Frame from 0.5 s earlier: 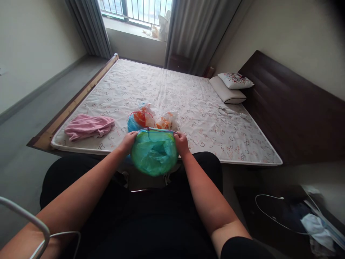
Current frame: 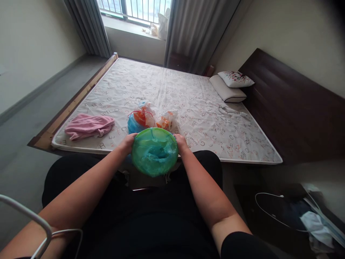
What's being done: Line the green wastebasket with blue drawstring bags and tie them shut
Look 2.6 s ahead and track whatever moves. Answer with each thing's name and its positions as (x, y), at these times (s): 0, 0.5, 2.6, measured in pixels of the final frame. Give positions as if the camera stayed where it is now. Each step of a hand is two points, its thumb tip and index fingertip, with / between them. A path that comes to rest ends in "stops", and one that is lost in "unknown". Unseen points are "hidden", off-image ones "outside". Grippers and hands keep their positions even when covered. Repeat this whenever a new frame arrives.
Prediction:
green plastic wastebasket: (155, 153) (157, 145) (161, 144)
blue drawstring bag: (155, 151) (157, 145) (161, 145)
clear bag of orange scraps: (168, 122) (168, 122) (147, 124)
left hand: (141, 136)/(141, 136) (137, 133)/(135, 131) (149, 133)/(149, 137)
right hand: (171, 135)/(172, 137) (171, 136)/(173, 130) (175, 132)/(178, 132)

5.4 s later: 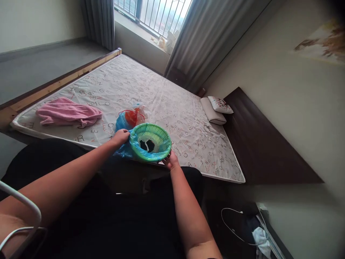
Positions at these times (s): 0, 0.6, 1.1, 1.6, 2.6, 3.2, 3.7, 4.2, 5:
green plastic wastebasket: (150, 143) (141, 142) (125, 143) (135, 142) stops
blue drawstring bag: (150, 145) (144, 146) (137, 146) (145, 140) (144, 143) (145, 141) (144, 140) (146, 139) (152, 142)
left hand: (131, 133)/(131, 133) (134, 136)/(134, 133) (144, 141)/(144, 134) (121, 129)/(121, 123) (131, 133)/(127, 133) (123, 126)/(121, 124) (127, 128)/(125, 126) (131, 130)/(130, 127) (128, 139)/(124, 137)
right hand: (169, 148)/(166, 150) (158, 153)/(162, 146) (150, 154)/(155, 147) (166, 143)/(166, 144) (157, 146)/(159, 146) (173, 139)/(175, 140) (167, 140)/(169, 141) (167, 136)/(169, 140) (179, 135)/(179, 133)

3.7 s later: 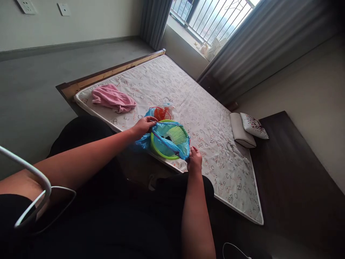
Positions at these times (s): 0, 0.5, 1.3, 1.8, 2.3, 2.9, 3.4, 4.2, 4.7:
blue drawstring bag: (170, 140) (171, 139) (176, 143) (180, 140) (181, 140) (182, 145) (177, 141) stops
left hand: (159, 123)/(157, 121) (163, 127)/(161, 124) (156, 133)/(153, 130) (157, 114)/(154, 117) (168, 124)/(169, 115) (172, 149)/(175, 118) (156, 111)/(150, 97) (178, 152)/(183, 140) (171, 122)/(172, 132)
right hand: (192, 146)/(192, 147) (191, 142)/(191, 146) (205, 145)/(203, 143) (217, 150)/(216, 146) (210, 142)/(205, 143) (167, 136)/(164, 133) (192, 140)/(186, 135) (204, 137)/(207, 136) (192, 137)/(192, 132)

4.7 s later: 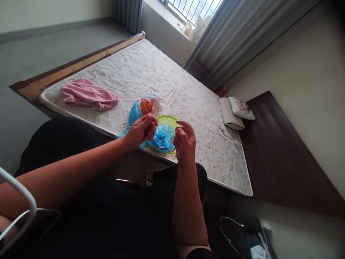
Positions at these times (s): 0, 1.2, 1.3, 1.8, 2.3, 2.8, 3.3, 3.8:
left hand: (153, 114)/(157, 126) (169, 156)/(169, 152) (169, 156)/(167, 156) (161, 131)/(162, 135) (161, 130)/(158, 134) (157, 139)/(154, 142) (159, 140)/(162, 142) (161, 138)/(159, 140)
right hand: (178, 129)/(177, 123) (175, 127)/(179, 130) (176, 127)/(178, 130) (181, 131)/(182, 133) (167, 136)/(165, 137) (156, 140)/(156, 136) (164, 131)/(160, 131) (203, 133)/(198, 138)

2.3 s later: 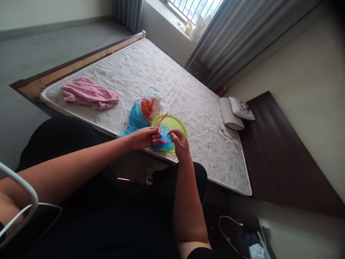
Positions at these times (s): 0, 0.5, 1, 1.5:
left hand: (161, 129)/(158, 134) (157, 138)/(154, 141) (159, 140)/(162, 142) (161, 137)/(159, 140)
right hand: (167, 136)/(165, 136) (156, 139)/(156, 136) (164, 130)/(160, 131) (202, 133)/(197, 138)

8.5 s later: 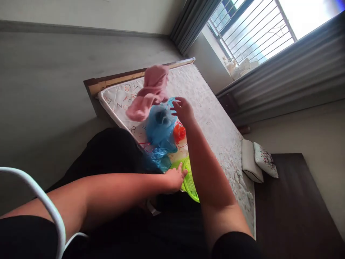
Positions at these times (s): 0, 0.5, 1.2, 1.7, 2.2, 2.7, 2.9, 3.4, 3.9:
green plastic wastebasket: (189, 178) (188, 175) (193, 178) (203, 181) stops
blue drawstring bag: (161, 153) (161, 153) (165, 151) (196, 160) (181, 169) (180, 181) (181, 177) (173, 174) (173, 173)
pink towel: (149, 92) (132, 106) stops
left hand: (180, 187)/(186, 172) (179, 187)/(187, 173) (179, 184)/(190, 171) (200, 167)/(193, 172) (189, 159)/(185, 153) (193, 166)/(192, 163) (186, 148)/(183, 145) (172, 167)/(171, 155) (168, 166)/(162, 162)
right hand: (173, 103)/(171, 101) (180, 131)/(180, 133) (190, 136)/(189, 133) (223, 162)/(223, 154) (176, 188)/(172, 183) (205, 178)/(208, 173) (222, 183)/(218, 180) (229, 186)/(223, 180) (236, 192)/(228, 184)

